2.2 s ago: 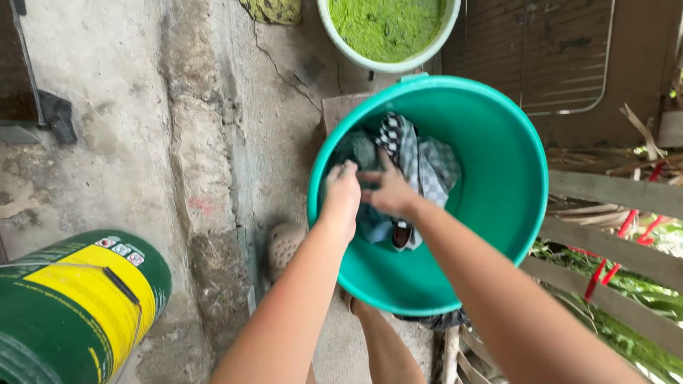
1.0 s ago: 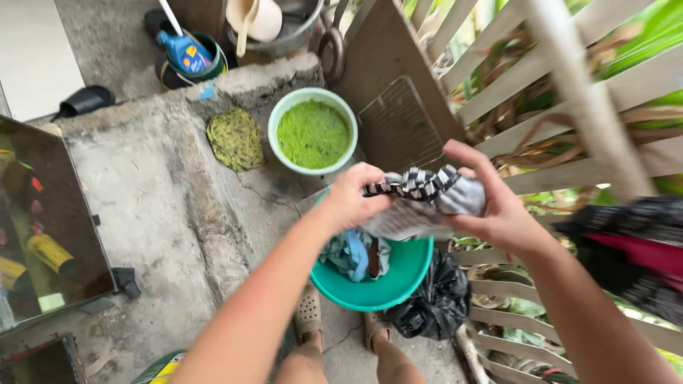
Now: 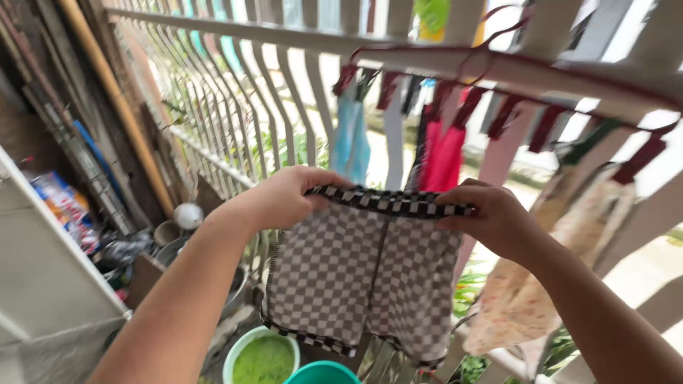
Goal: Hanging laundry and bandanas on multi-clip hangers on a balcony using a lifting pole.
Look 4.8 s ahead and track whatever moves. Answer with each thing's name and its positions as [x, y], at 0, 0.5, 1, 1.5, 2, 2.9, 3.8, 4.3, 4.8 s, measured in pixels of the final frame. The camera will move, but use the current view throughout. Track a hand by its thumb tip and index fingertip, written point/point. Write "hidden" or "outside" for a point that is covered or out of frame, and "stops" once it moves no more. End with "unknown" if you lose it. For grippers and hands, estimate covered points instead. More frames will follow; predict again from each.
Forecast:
grey checkered shorts: [363, 272] [492, 263] [467, 255] [471, 244] [482, 250] [453, 231] [451, 212] stops
red multi-clip hanger with laundry: [486, 80] [486, 80] [486, 80] [473, 71] [476, 70] [471, 73] [453, 74] stops
left hand: [322, 212]/[343, 196] [513, 203]/[498, 183] [518, 173]/[509, 173] [509, 169]/[504, 170] [508, 148]/[509, 156] [453, 130]/[456, 130] [341, 211]/[350, 211] outside outside
right hand: [440, 226]/[440, 209] [524, 178]/[512, 159] [523, 128]/[532, 134] [518, 130]/[530, 137] [500, 135]/[513, 126] [485, 118]/[488, 114] [349, 214]/[343, 202] outside outside

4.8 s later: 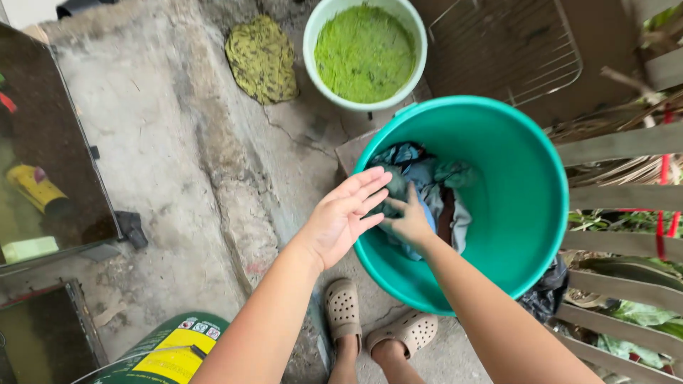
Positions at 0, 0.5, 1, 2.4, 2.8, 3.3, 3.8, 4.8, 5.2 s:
olive-grey washcloth: [393, 187] [410, 206] outside hidden hidden hidden hidden hidden hidden
left hand: [365, 198]/[380, 172] [411, 224]/[411, 169] unknown
right hand: [380, 222]/[384, 193] [435, 183]/[424, 187] unknown

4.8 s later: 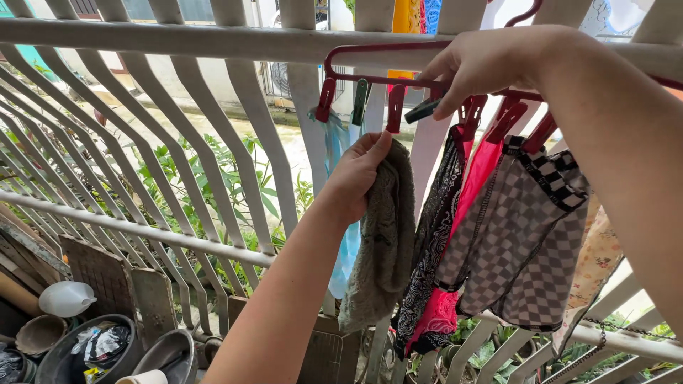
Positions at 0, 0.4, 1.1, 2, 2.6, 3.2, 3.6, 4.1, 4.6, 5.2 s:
olive-grey washcloth: [381, 235] [402, 225] [409, 222] [395, 216] [380, 207] [427, 306] stops
red multi-clip hanger with laundry: [496, 73] [469, 61] [493, 73] stops
left hand: [384, 133]/[393, 140] [387, 116]/[399, 123] [402, 125]/[403, 123] [370, 132]/[374, 132] [357, 154]/[357, 138] outside unknown
right hand: [437, 121]/[414, 78] [419, 82]/[416, 52] [410, 112]/[408, 90] [384, 101]/[386, 96] [357, 114]/[376, 75] outside unknown

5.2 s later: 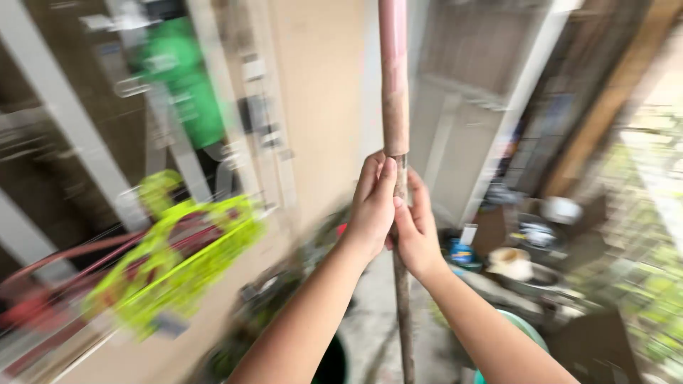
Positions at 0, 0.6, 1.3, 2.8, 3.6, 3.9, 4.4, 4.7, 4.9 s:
wooden lifting pole with pink forked tip: [398, 213] outside outside hidden hidden outside outside hidden hidden
left hand: [391, 162]/[399, 166] outside outside unknown
right hand: [396, 200]/[398, 173] outside outside unknown

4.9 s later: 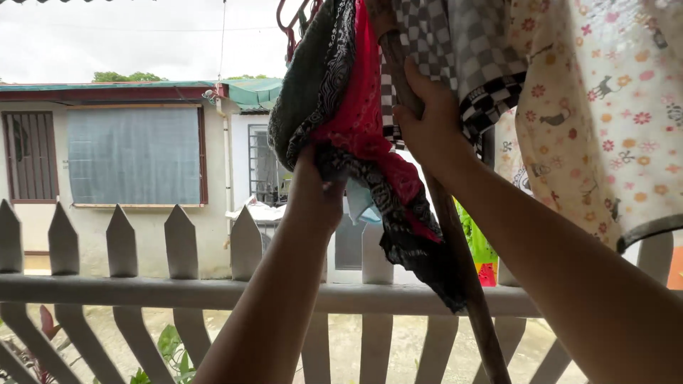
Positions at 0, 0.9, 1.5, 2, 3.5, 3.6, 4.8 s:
grey checkered shorts: [454, 59] [417, 97] [434, 85] [439, 104] [394, 140] [373, 134] [407, 167]
olive-grey washcloth: [304, 85] [340, 117] [354, 109] [368, 125] hidden hidden hidden
red multi-clip hanger with laundry: [293, 16] [369, 21] [393, 19] [410, 34] hidden hidden hidden
wooden lifting pole with pink forked tip: [418, 123] [439, 139] [458, 135] [469, 140] outside outside outside
left hand: [315, 146]/[326, 142] [345, 153]/[357, 152] [358, 138]/[369, 137] [356, 138]/[375, 149] [483, 129]/[435, 102] [465, 150]/[434, 146] outside
right hand: [396, 109]/[409, 58] [415, 125]/[415, 90] [435, 106]/[437, 77] [444, 121]/[446, 91] [659, 215]/[676, 162] [652, 220]/[669, 166] outside

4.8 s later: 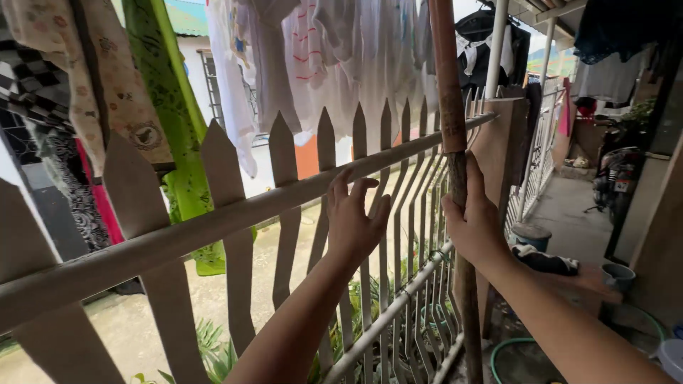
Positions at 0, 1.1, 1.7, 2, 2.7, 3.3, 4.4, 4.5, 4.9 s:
wooden lifting pole with pink forked tip: [459, 197] [618, 267] [620, 290] [674, 287] outside outside outside outside outside
left hand: [386, 200]/[373, 183] [557, 253]/[556, 257] [594, 281]/[595, 281] [648, 265]/[655, 265] outside outside outside outside outside
right hand: [446, 200]/[472, 154] [609, 240]/[611, 231] [604, 284]/[609, 275] [660, 277]/[668, 271] outside outside outside outside outside

